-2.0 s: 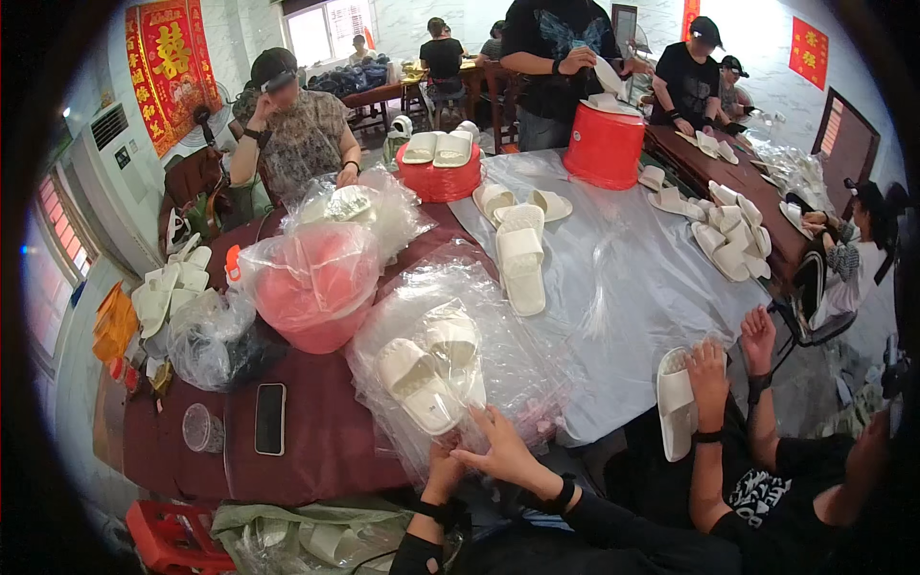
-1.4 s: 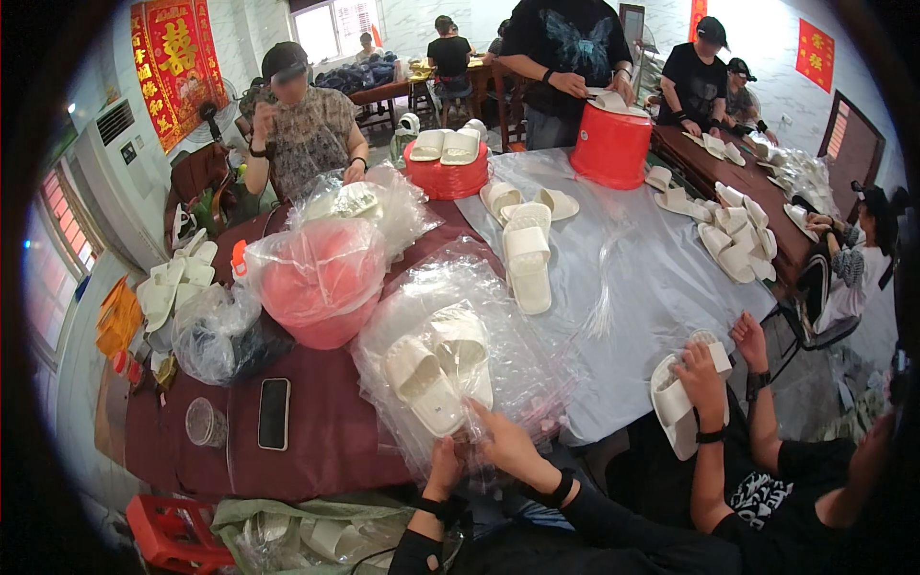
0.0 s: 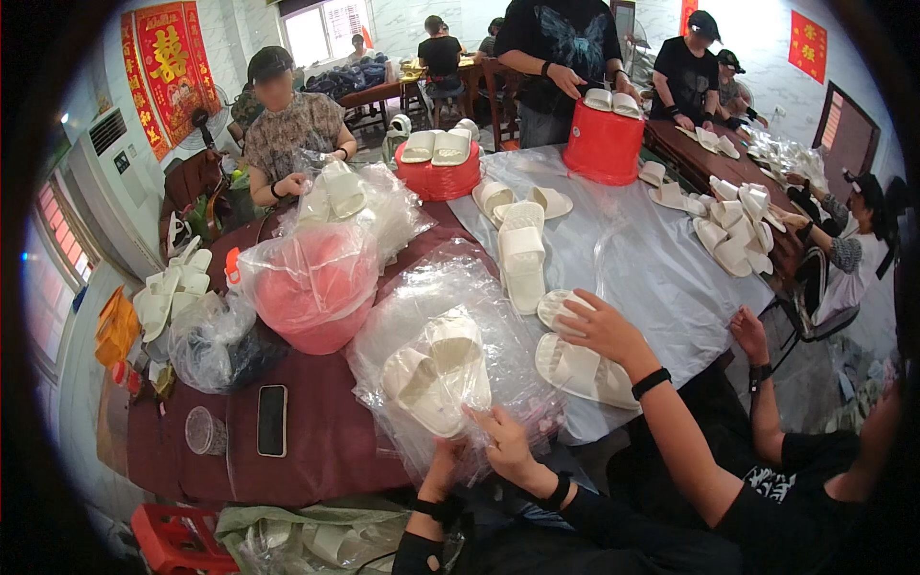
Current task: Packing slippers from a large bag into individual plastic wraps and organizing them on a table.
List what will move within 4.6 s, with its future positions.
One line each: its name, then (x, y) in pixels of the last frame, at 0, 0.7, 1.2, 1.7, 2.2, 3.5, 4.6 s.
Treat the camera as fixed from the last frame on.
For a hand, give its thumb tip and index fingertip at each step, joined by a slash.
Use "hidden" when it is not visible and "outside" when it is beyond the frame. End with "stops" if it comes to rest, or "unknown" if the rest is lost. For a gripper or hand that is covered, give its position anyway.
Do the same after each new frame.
pair of white slippers in clear plastic bag: (438, 374) (428, 381) (432, 386) (400, 438) (315, 551) (326, 569) (327, 553)
large green woven sack: (316, 538) (316, 538) (316, 538) (316, 538) (316, 538) (342, 561) (334, 555)
left hand: (436, 433)/(476, 430) (448, 441)/(481, 427) (476, 437)/(492, 422) (478, 461)/(479, 440) (383, 527)/(372, 515) outside outside
right hand: (492, 436)/(469, 406) (469, 458)/(450, 434) (495, 489)/(495, 469) (509, 458)/(511, 446) (432, 512)/(423, 492) (400, 479)/(390, 487) (402, 476)/(392, 484)

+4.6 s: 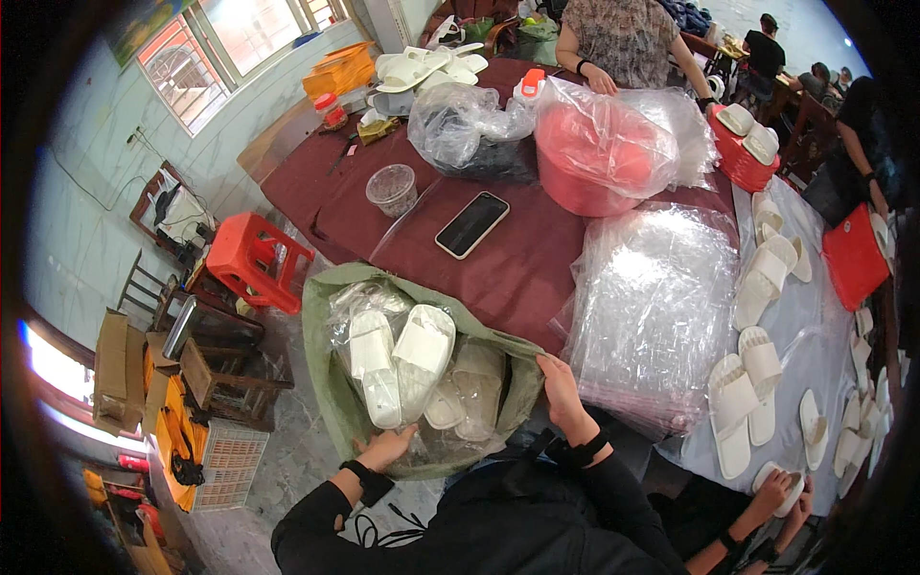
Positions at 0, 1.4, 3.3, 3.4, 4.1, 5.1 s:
pair of white slippers in clear plastic bag: (400, 362) (409, 342) stops
pair of white slippers: (743, 400) (743, 400) (740, 400) (741, 402) (737, 387) (648, 444)
left hand: (414, 422)/(396, 426) (541, 356)/(530, 352) (613, 385)/(620, 375) (612, 385)/(620, 375) (615, 382)/(625, 372) (618, 392)/(632, 367)
right hand: (540, 356)/(524, 356) (554, 377)/(559, 372) (736, 399)/(753, 397) (737, 398)/(754, 395) (735, 378)/(746, 366) (677, 439)/(664, 429)

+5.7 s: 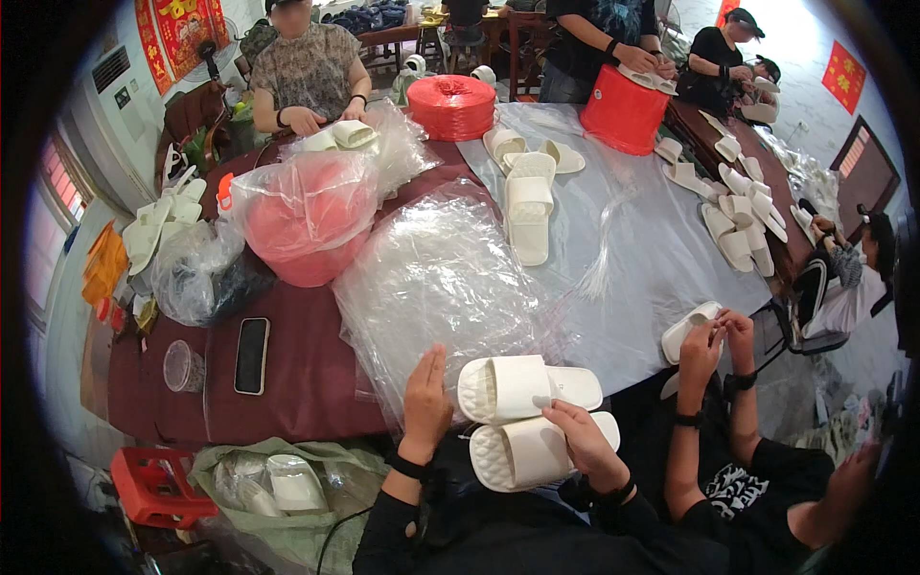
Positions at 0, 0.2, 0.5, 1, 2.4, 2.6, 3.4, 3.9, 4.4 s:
pair of white slippers: (535, 420) (536, 409) (534, 388) (539, 372) (503, 345) (490, 349) (485, 323) (478, 321) (474, 324)
clear plastic bag: (443, 298) (445, 299) (450, 306) (455, 313) (464, 314) (461, 318) (474, 320) (466, 314) (462, 316)
left hand: (445, 382)/(442, 348) (442, 383)/(442, 349) (460, 389)/(463, 356) (493, 400)/(509, 370) (424, 375)/(398, 346) (415, 369)/(402, 347) (449, 378)/(451, 360) (415, 350)/(399, 325) (374, 283)/(371, 266)
right hand: (545, 409)/(530, 407) (549, 402)/(532, 400) (563, 385)/(537, 378) (557, 381)/(528, 362) (527, 354)/(501, 337) (515, 355)/(486, 342) (515, 327)/(490, 307) (480, 328)/(486, 302) (467, 342)/(478, 310)

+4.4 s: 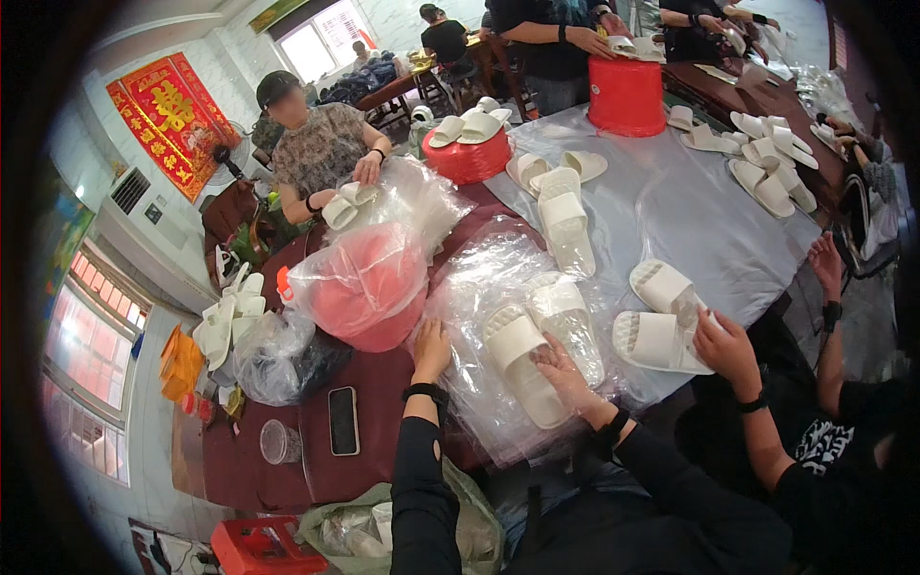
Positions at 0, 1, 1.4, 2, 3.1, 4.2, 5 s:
pair of white slippers: (543, 348) (542, 344) (539, 344) (538, 334) (538, 350) (528, 348) (491, 343)
clear plastic bag: (532, 342) (533, 337) (531, 339) (524, 335) (534, 349) (528, 348) (492, 349)
left hand: (445, 331)/(438, 316) (441, 324)/(426, 311) (437, 326)/(420, 316) (517, 391)/(481, 368) (518, 410)/(500, 384) (521, 413)/(496, 387) (527, 411)/(508, 389)
right hand: (540, 366)/(545, 333) (536, 366)/(540, 334) (533, 364)/(538, 331) (556, 350)/(543, 325) (592, 420)/(584, 404) (616, 360)/(612, 336) (551, 396)/(532, 366)

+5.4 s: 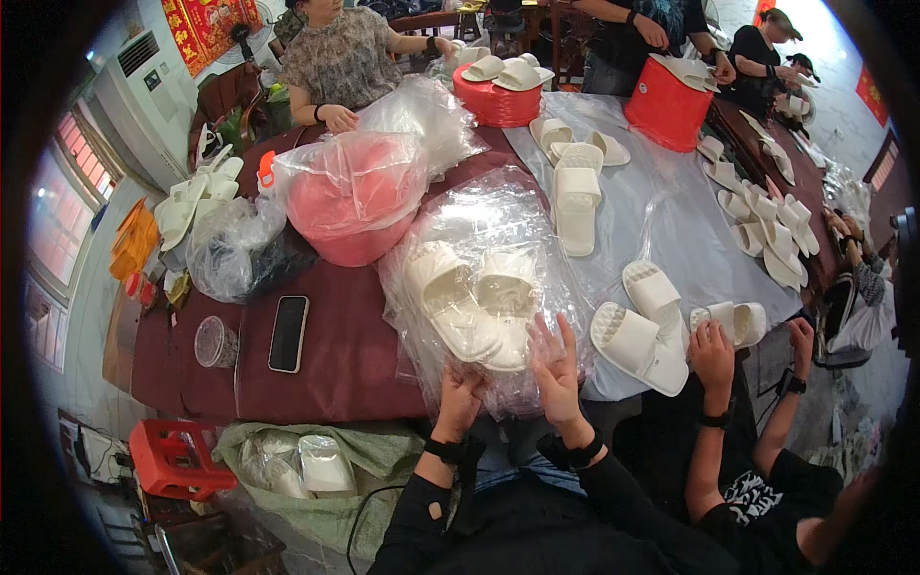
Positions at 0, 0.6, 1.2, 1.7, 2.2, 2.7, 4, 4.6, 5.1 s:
pair of white slippers: (474, 303) (473, 304) (476, 301) (417, 305) (280, 427) (356, 525) (337, 533) (343, 544) (335, 535)
clear plastic bag: (479, 309) (474, 310) (482, 307) (434, 318) (302, 430) (367, 527) (342, 534) (349, 547) (339, 537)
large green woven sack: (319, 482) (319, 482) (319, 482) (319, 482) (319, 482) (319, 482) (319, 496) (329, 499) (309, 476)
left hand: (480, 372)/(463, 345) (465, 362)/(479, 350) (488, 368)/(491, 352) (450, 417)/(452, 401) (295, 516)/(289, 499) (293, 550)/(294, 541) (220, 505)/(228, 499) (259, 470)/(250, 471) (493, 372)/(484, 330)
right hand: (535, 361)/(558, 315) (515, 380)/(506, 348) (551, 346)/(548, 325) (599, 342)/(603, 321) (519, 343)/(518, 317) (470, 398)/(460, 374) (382, 533)/(345, 528) (392, 527)/(356, 520) (502, 344)/(498, 325)

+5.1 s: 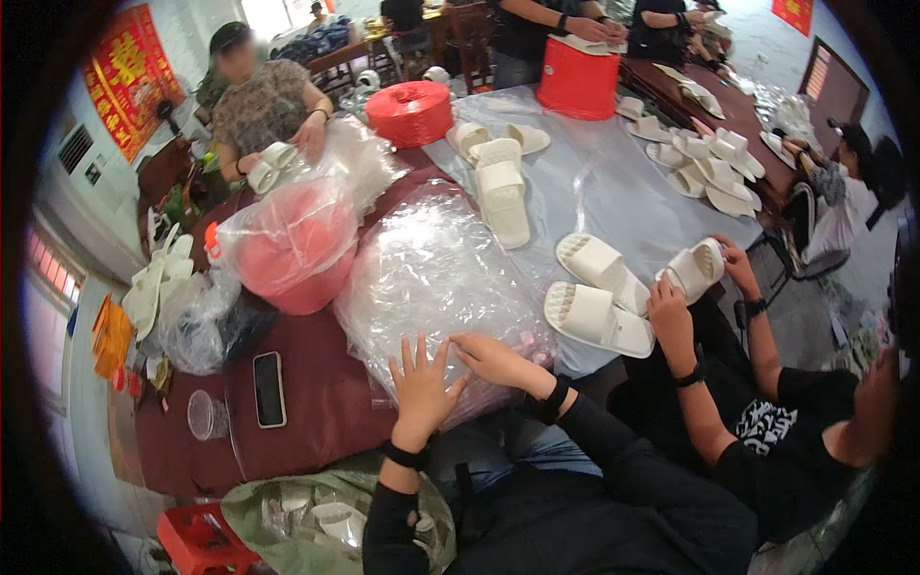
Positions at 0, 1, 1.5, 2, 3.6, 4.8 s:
pair of white slippers: (363, 570) (343, 554) (343, 554) hidden hidden hidden
pair of white slippers: (601, 296) (594, 297) (595, 299) (571, 302) (494, 324) (494, 317)
clear plastic bag: (367, 571) (343, 554) (343, 554) hidden hidden hidden
clear plastic bag: (443, 295) (443, 295) (443, 295) (443, 295) (452, 299) (467, 286)
left hand: (460, 380)/(441, 343) (465, 381)/(450, 354) (468, 382)/(451, 355) (468, 379)/(438, 350) (475, 377)/(476, 344) (445, 363)/(418, 341)
right hand: (462, 351)/(454, 335) (593, 295)/(630, 273) (582, 293)/(599, 273) (599, 294)/(582, 289) (498, 354)/(482, 326) (531, 316)/(492, 306)

